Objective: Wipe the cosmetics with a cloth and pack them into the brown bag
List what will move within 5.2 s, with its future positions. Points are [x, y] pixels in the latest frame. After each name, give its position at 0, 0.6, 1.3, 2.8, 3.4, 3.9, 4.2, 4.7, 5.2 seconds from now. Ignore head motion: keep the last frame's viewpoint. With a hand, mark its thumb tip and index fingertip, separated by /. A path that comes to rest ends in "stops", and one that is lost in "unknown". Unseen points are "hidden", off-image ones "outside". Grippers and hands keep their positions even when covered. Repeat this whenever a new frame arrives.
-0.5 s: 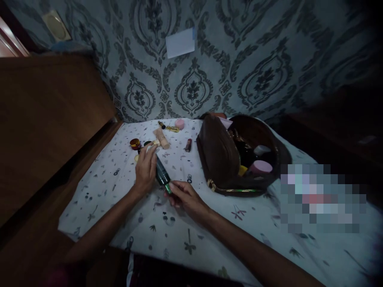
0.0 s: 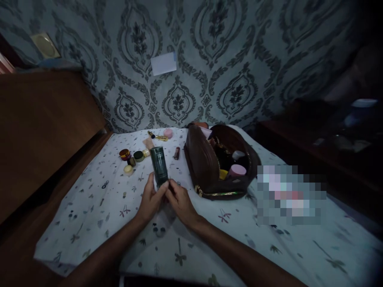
dark green cosmetic tube: [159, 167] [165, 180] [170, 181] [263, 152] [245, 140] [213, 139] [209, 141] [210, 139] [213, 138]
left hand: [167, 181]/[165, 173] [156, 191]/[155, 181] [159, 183]/[152, 186] [216, 134]/[217, 131] [217, 162]/[230, 155] [215, 163]/[230, 154] stops
right hand: [164, 187]/[163, 191] [167, 184]/[167, 178] [163, 190]/[171, 174] [321, 161]/[313, 140] [249, 134]/[249, 122] [212, 142]/[208, 135] [210, 143]/[203, 136] [212, 144]/[206, 136] [214, 142]/[207, 133]

